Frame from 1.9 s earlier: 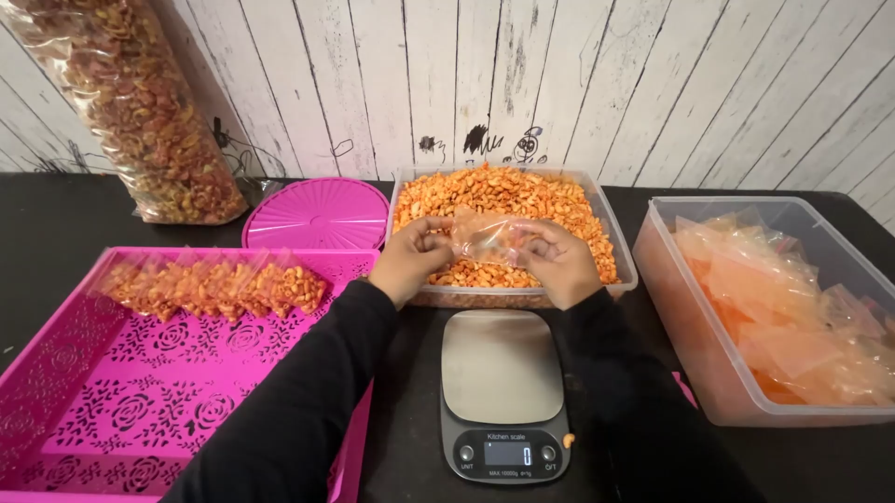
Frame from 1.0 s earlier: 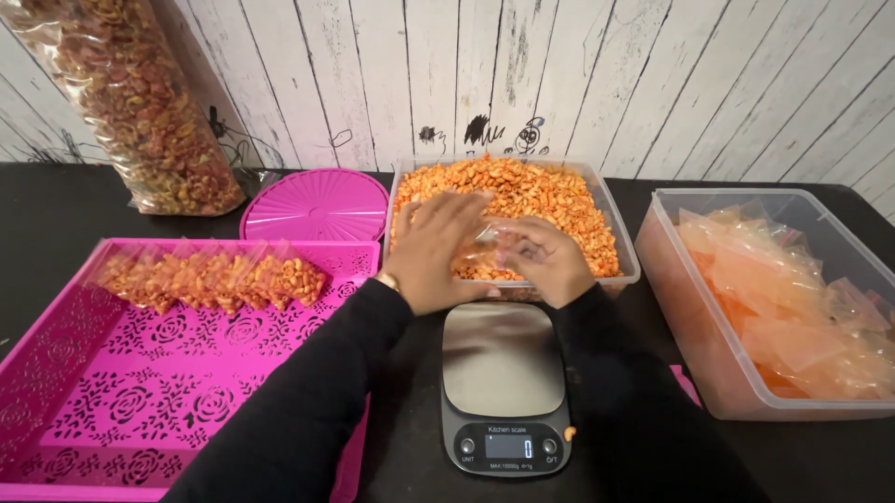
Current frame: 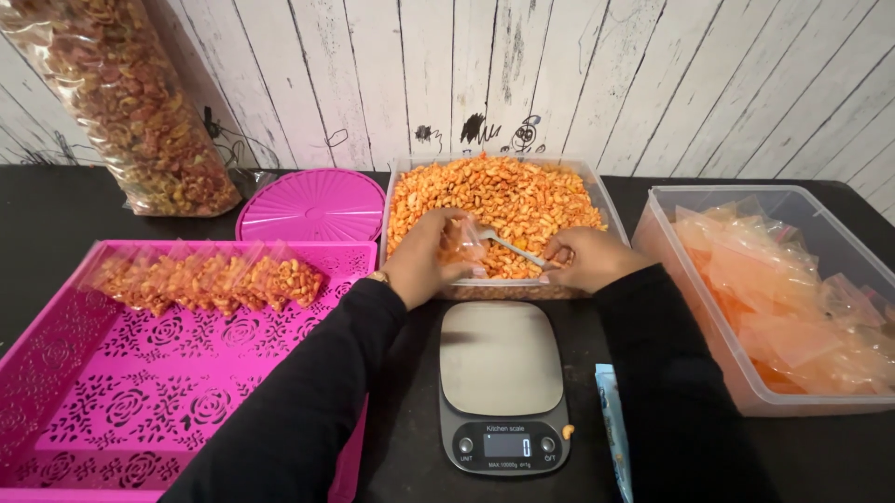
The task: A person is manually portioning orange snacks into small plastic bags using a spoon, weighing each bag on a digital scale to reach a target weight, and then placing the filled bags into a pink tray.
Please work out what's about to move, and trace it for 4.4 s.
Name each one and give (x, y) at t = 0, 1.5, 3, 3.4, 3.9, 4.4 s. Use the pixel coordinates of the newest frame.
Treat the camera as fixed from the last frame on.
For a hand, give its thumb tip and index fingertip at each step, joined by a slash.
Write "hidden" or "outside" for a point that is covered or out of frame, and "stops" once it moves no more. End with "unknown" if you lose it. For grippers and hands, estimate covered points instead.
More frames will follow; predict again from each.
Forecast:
small clear plastic bag: (461, 246) (446, 233) (448, 234) (445, 235) (441, 228) (422, 201)
metal spoon: (515, 249) (532, 212) (528, 215) (508, 224) (502, 202) (514, 224)
left hand: (478, 272)/(463, 216) (469, 251)/(439, 201) (473, 252)/(440, 216) (472, 246)/(437, 219) (470, 238)/(432, 210) (449, 207)/(414, 183)
right hand: (548, 279)/(547, 258) (566, 203)/(551, 209) (570, 213)/(556, 211) (538, 219)/(521, 220) (534, 211)/(520, 207) (549, 206)/(537, 217)

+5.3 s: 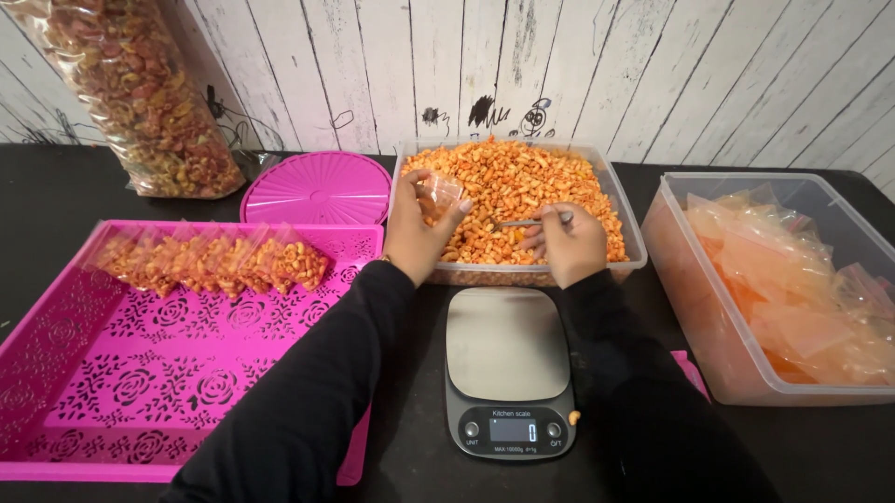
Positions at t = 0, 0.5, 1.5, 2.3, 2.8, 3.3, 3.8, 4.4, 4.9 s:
small clear plastic bag: (439, 196) (450, 210) (410, 183) (428, 191) (428, 195) (435, 202) (450, 211) (447, 208) (447, 202)
metal spoon: (520, 224) (529, 207) (514, 185) (547, 195) (518, 218) (517, 220) (528, 198) (492, 203) (538, 172)
left hand: (466, 204)/(426, 174) (481, 229)/(440, 189) (431, 179)/(404, 162) (454, 191)/(418, 167) (449, 196)/(415, 173) (460, 208)/(420, 185) (472, 229)/(436, 193) (474, 224)/(434, 193) (474, 210)/(446, 178)
right hand: (552, 209)/(537, 217) (571, 201)/(559, 203) (557, 187)/(536, 187) (581, 188)/(569, 198) (548, 208)/(533, 215) (551, 214)/(542, 214) (575, 195)/(565, 198) (512, 210)/(506, 205) (582, 183)/(572, 179)

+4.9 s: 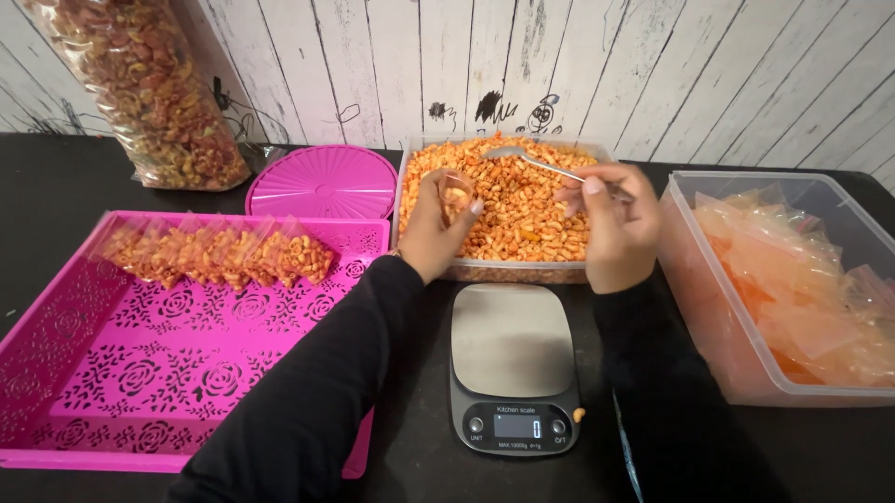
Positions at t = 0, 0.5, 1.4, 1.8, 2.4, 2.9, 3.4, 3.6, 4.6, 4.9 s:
small clear plastic bag: (454, 197) (467, 217) (462, 214) (434, 201) (446, 209) (440, 204) (445, 205) (446, 204) (442, 197) (454, 204)
metal spoon: (548, 168) (538, 199) (546, 181) (574, 206) (559, 190) (530, 220) (537, 208) (544, 196) (517, 173) (538, 191)
left hand: (481, 205)/(454, 173) (487, 229)/(476, 192) (486, 235)/(480, 194) (452, 214)/(442, 184) (466, 233)/(446, 186) (467, 217)/(433, 183) (475, 221)/(442, 183) (481, 220)/(445, 185) (476, 204)/(435, 178) (472, 211)/(457, 179)
right hand: (593, 179)/(583, 175) (576, 195)/(566, 195) (605, 173)/(593, 178) (619, 184)/(613, 189) (604, 183)/(595, 186) (561, 205)/(546, 213) (581, 202)/(571, 202) (592, 188)/(581, 193) (554, 193)/(540, 189) (580, 188)/(572, 189)

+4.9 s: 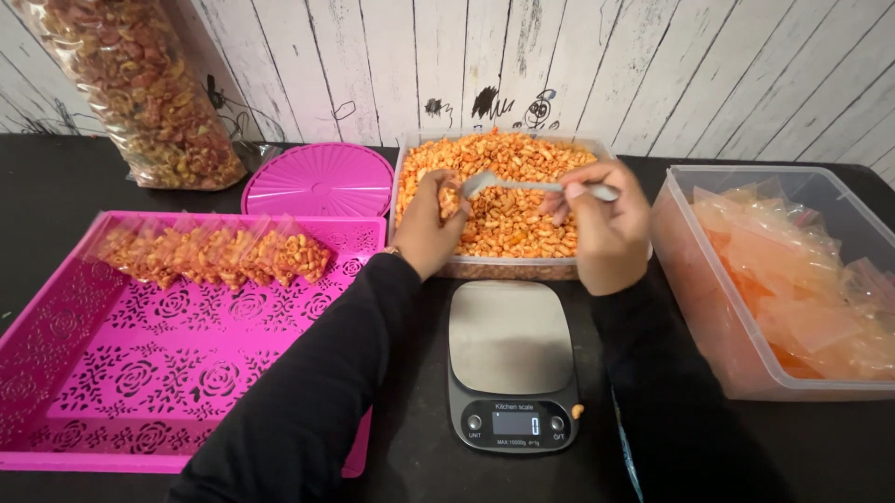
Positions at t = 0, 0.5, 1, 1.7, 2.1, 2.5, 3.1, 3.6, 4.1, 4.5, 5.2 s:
small clear plastic bag: (450, 200) (458, 213) (460, 214) (454, 210) (457, 208) (455, 206) (444, 195) (478, 219) (497, 233) (497, 235) (508, 267)
metal spoon: (534, 186) (530, 194) (533, 195) (526, 195) (548, 183) (551, 183) (537, 215) (542, 226) stops
left hand: (469, 206)/(453, 175) (479, 226)/(478, 184) (484, 228)/(481, 197) (454, 221)/(458, 182) (450, 225)/(449, 187) (455, 221)/(449, 189) (470, 211)/(446, 182) (476, 208)/(473, 200) (493, 211)/(494, 203) (500, 210)/(503, 204) (512, 246)/(509, 234)
right hand: (576, 182)/(568, 183) (575, 180)/(568, 189) (571, 181)/(563, 189) (580, 185)/(572, 183) (594, 181)/(585, 177) (589, 184)/(579, 180) (564, 207)/(563, 210) (514, 209)/(518, 189) (516, 211)/(519, 205) (515, 222)/(517, 219) (524, 248)/(521, 239)

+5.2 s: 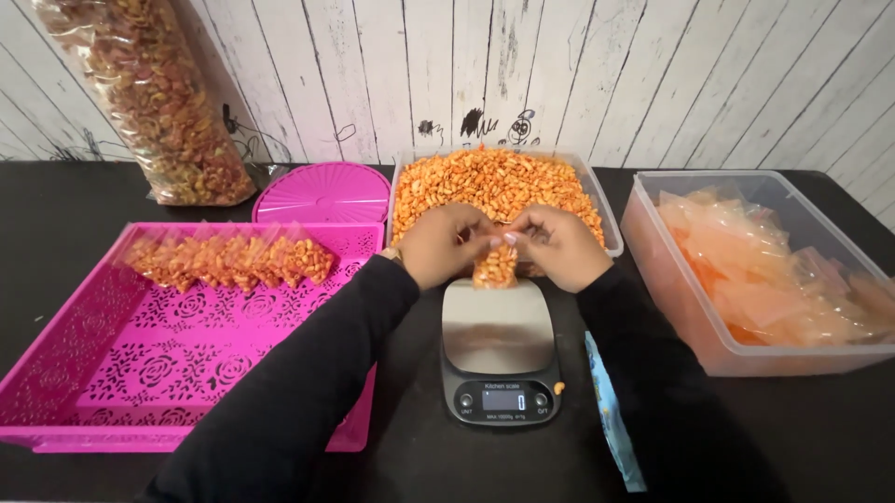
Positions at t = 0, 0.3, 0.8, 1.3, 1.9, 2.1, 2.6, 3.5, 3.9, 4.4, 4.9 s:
small clear plastic bag: (495, 261) (490, 295) (496, 315) (492, 318) (492, 318) (492, 318) (492, 320) (431, 251) (341, 255) (334, 260) (325, 260)
left hand: (497, 241)/(495, 232) (492, 268)/(487, 265) (483, 280)/(478, 281) (456, 271)/(457, 268) (464, 283)/(470, 278) (474, 285)/(475, 279) (479, 293)/(477, 285) (422, 229)/(419, 221) (323, 241)/(322, 236) (317, 255)/(316, 252) (312, 241)/(299, 242)
right hand: (508, 243)/(506, 236) (506, 276)/(503, 269) (521, 291)/(516, 281) (537, 278)/(539, 273) (547, 277)/(545, 274) (537, 280)/(537, 279) (509, 296)/(509, 290) (435, 225)/(434, 219) (348, 229)/(342, 226) (343, 242)/(336, 239) (349, 266)/(344, 267)

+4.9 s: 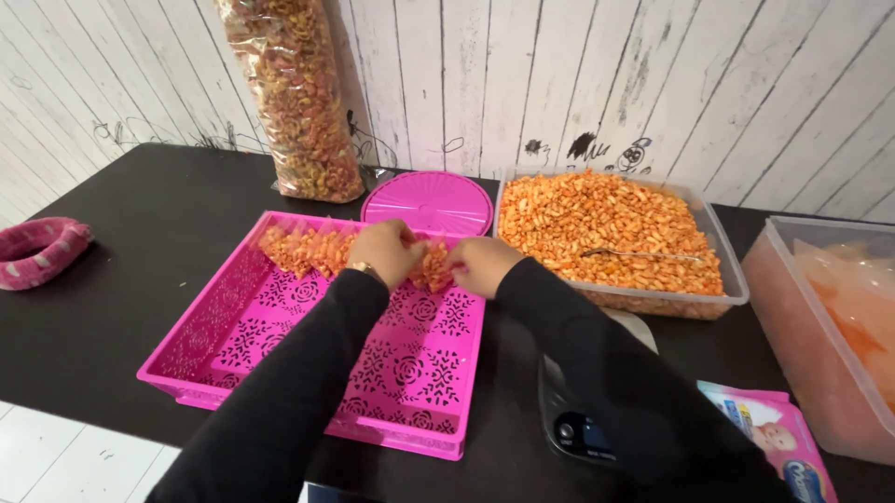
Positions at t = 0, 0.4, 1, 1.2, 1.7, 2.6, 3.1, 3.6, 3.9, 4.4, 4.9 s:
small clear plastic bag: hidden hidden hidden (844, 280) (872, 269) (872, 266) (719, 236) (607, 237) (589, 243) (604, 236) (609, 239)
left hand: (425, 246)/(411, 245) (503, 211)/(490, 212) (749, 275)/(734, 267) (803, 303)/(792, 293) (844, 281)/(838, 272) (856, 257)/(845, 251) (722, 231)/(719, 220) (595, 240)/(584, 234) (574, 246)/(569, 240) (581, 236)/(589, 216) (568, 241)/(588, 203)
right hand: (455, 274)/(448, 274) (583, 225)/(574, 216) (853, 283)/(859, 271) (838, 291)/(846, 278) (887, 292)/(889, 260) outside/(892, 284) outside (631, 252)/(617, 236) (611, 250)/(592, 236) (630, 244)/(633, 227) (635, 254)/(634, 229)

